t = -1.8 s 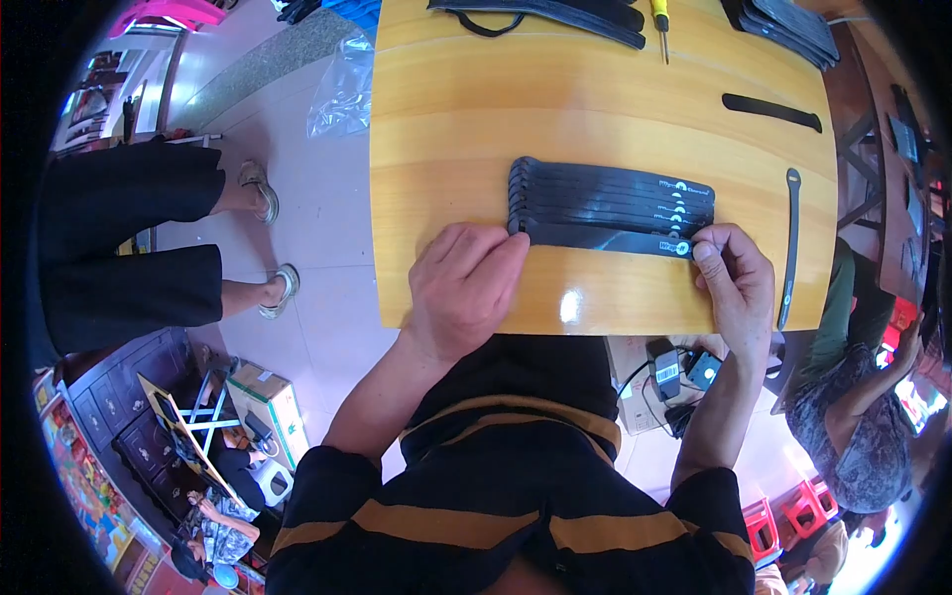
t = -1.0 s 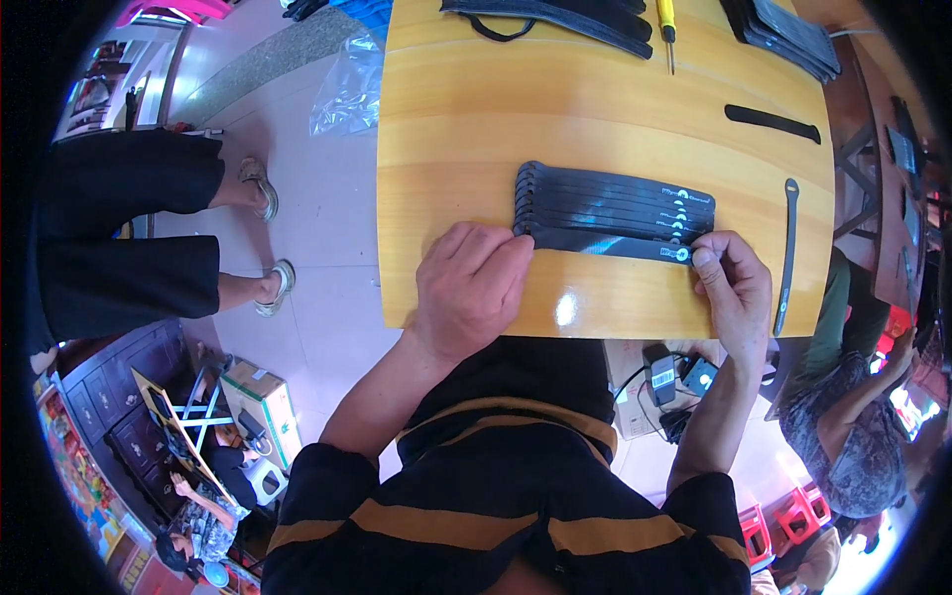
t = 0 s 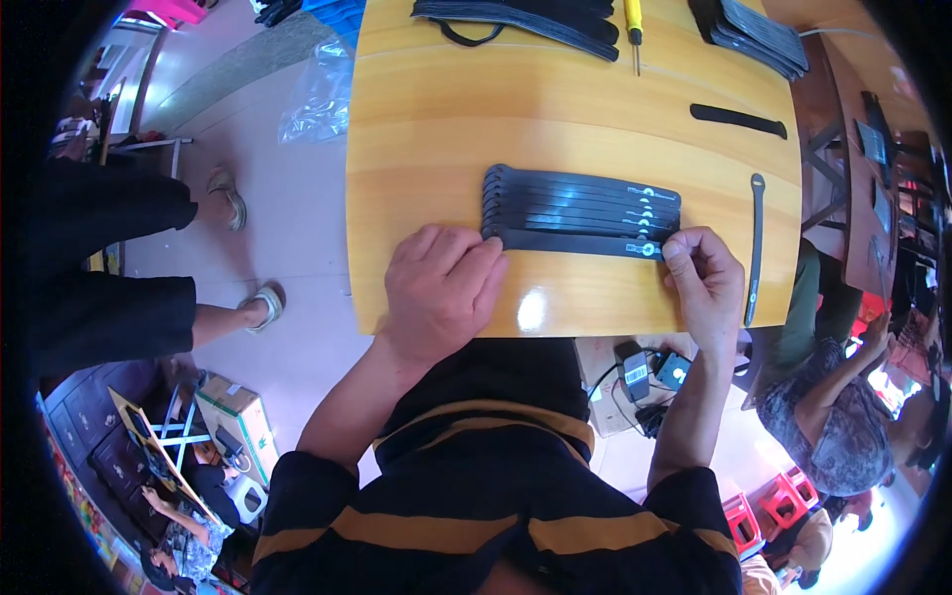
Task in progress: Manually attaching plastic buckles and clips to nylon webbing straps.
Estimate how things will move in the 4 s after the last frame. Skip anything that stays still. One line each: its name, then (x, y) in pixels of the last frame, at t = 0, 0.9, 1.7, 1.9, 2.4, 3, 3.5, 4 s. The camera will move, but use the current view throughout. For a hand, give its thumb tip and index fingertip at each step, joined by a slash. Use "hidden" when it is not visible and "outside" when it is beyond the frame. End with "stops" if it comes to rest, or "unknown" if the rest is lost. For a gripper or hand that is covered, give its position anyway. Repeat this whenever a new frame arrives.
black strap with white logo: (580, 242) (575, 242) (579, 238) (580, 233) (583, 221) stops
left hand: (495, 258)/(497, 247) (495, 257)/(495, 246) (483, 251)/(492, 243) (481, 246)/(491, 238) (470, 265)/(492, 219) (501, 261)/(496, 198) (521, 257)/(507, 174) (539, 255)/(521, 167)
right hand: (667, 244)/(670, 250) (666, 246)/(678, 255) (538, 308)/(604, 229) (587, 294)/(657, 230) (562, 291)/(639, 229) (555, 276)/(619, 202) (594, 265)/(665, 208) (595, 252)/(664, 195)

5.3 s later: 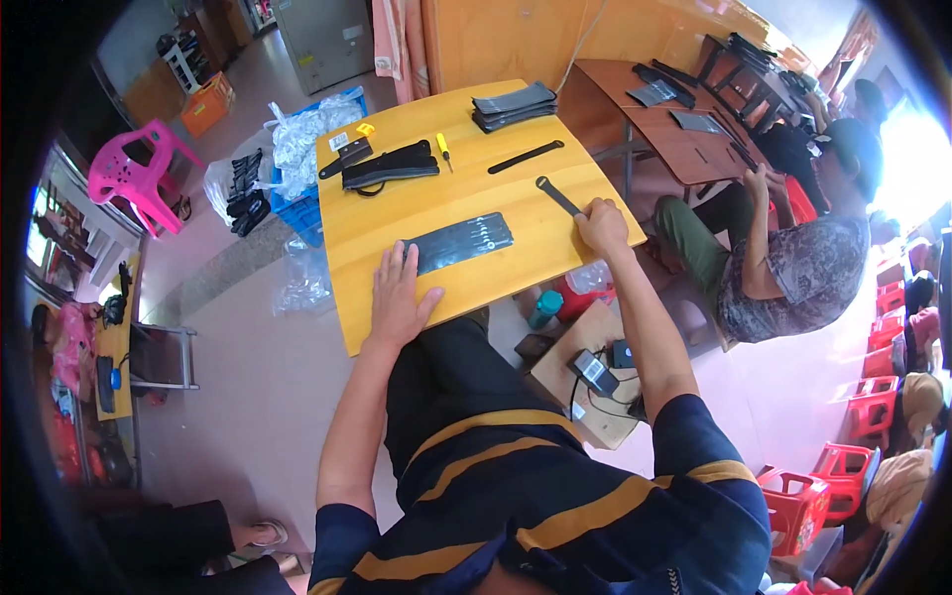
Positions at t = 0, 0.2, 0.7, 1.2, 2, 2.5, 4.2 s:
black strap with white logo: (567, 204) (560, 199) (457, 275) (452, 277) (460, 263) stops
left hand: (438, 290)/(411, 246) (425, 285)/(401, 248) (420, 280)/(413, 269) (397, 290)/(398, 283) (410, 291)/(409, 285) stops
right hand: (578, 213)/(587, 213) (574, 214)/(583, 212) (498, 280)/(504, 276) (516, 279)/(509, 273) (520, 246)/(517, 242) stops

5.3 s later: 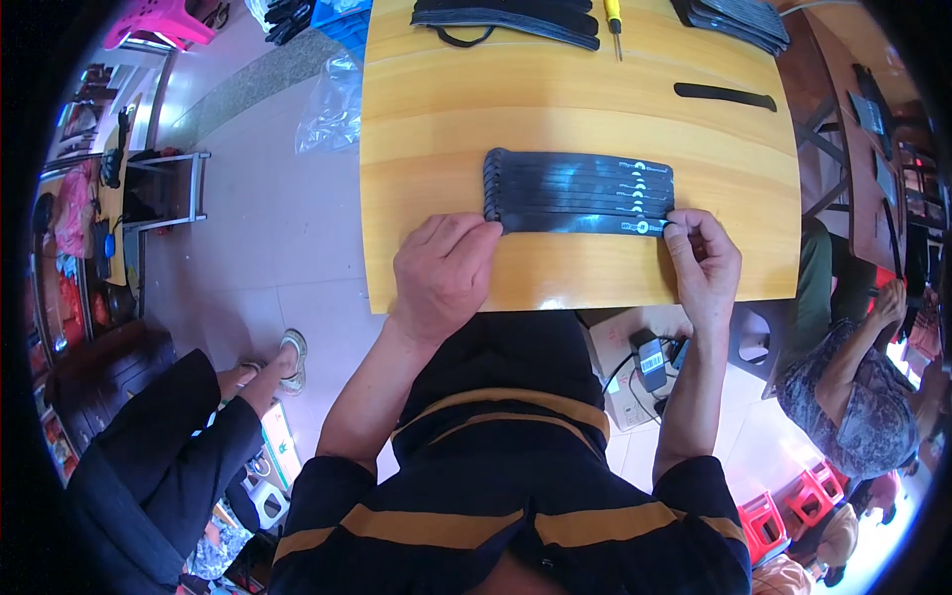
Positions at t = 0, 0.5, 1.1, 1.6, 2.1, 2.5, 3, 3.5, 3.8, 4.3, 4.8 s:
left hand: (489, 238)/(495, 230) (488, 237)/(494, 229) (488, 232)/(495, 230) (491, 235)/(494, 230) (493, 255)/(498, 227) (516, 265)/(505, 194) (517, 265)/(498, 185) (540, 274)/(518, 179) (509, 273)/(521, 177) (490, 269)/(517, 183) (496, 283)/(503, 187)
right hand: (670, 226)/(671, 221) (666, 226)/(668, 221) (665, 225)/(670, 223) (667, 232)/(692, 217) (505, 295)/(533, 218) (508, 295)/(538, 214) (599, 268)/(642, 203) (621, 239)/(689, 207) (486, 269)/(530, 179) (599, 239)/(662, 185) (684, 178)/(716, 150)

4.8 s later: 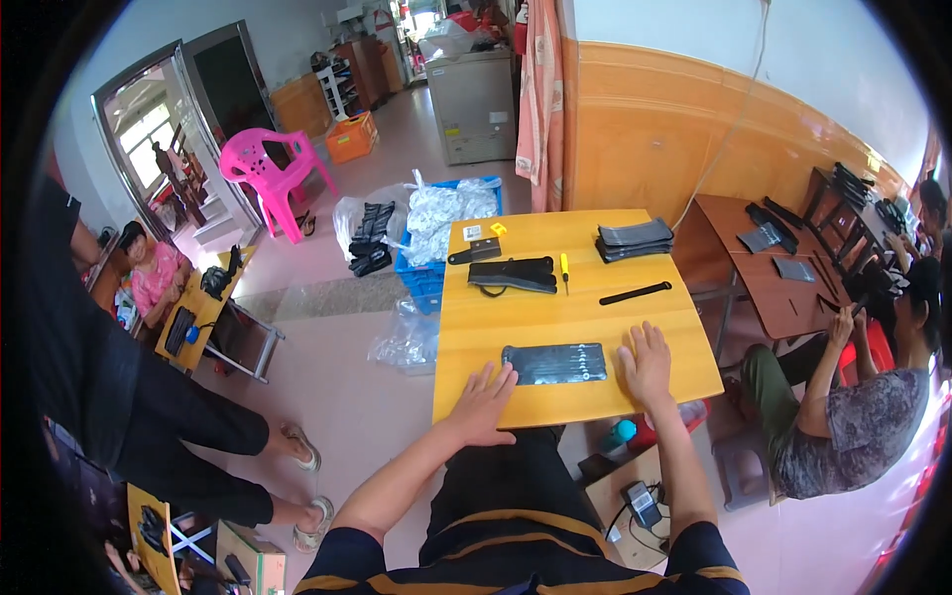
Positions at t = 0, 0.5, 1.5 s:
plain black strap: (635, 293) (639, 294) (641, 324)
left hand: (511, 437)/(514, 373) (523, 421)/(511, 368) (548, 415)/(535, 363)
right hand: (621, 353)/(638, 330) (629, 308)/(626, 294) (652, 306)/(648, 299)

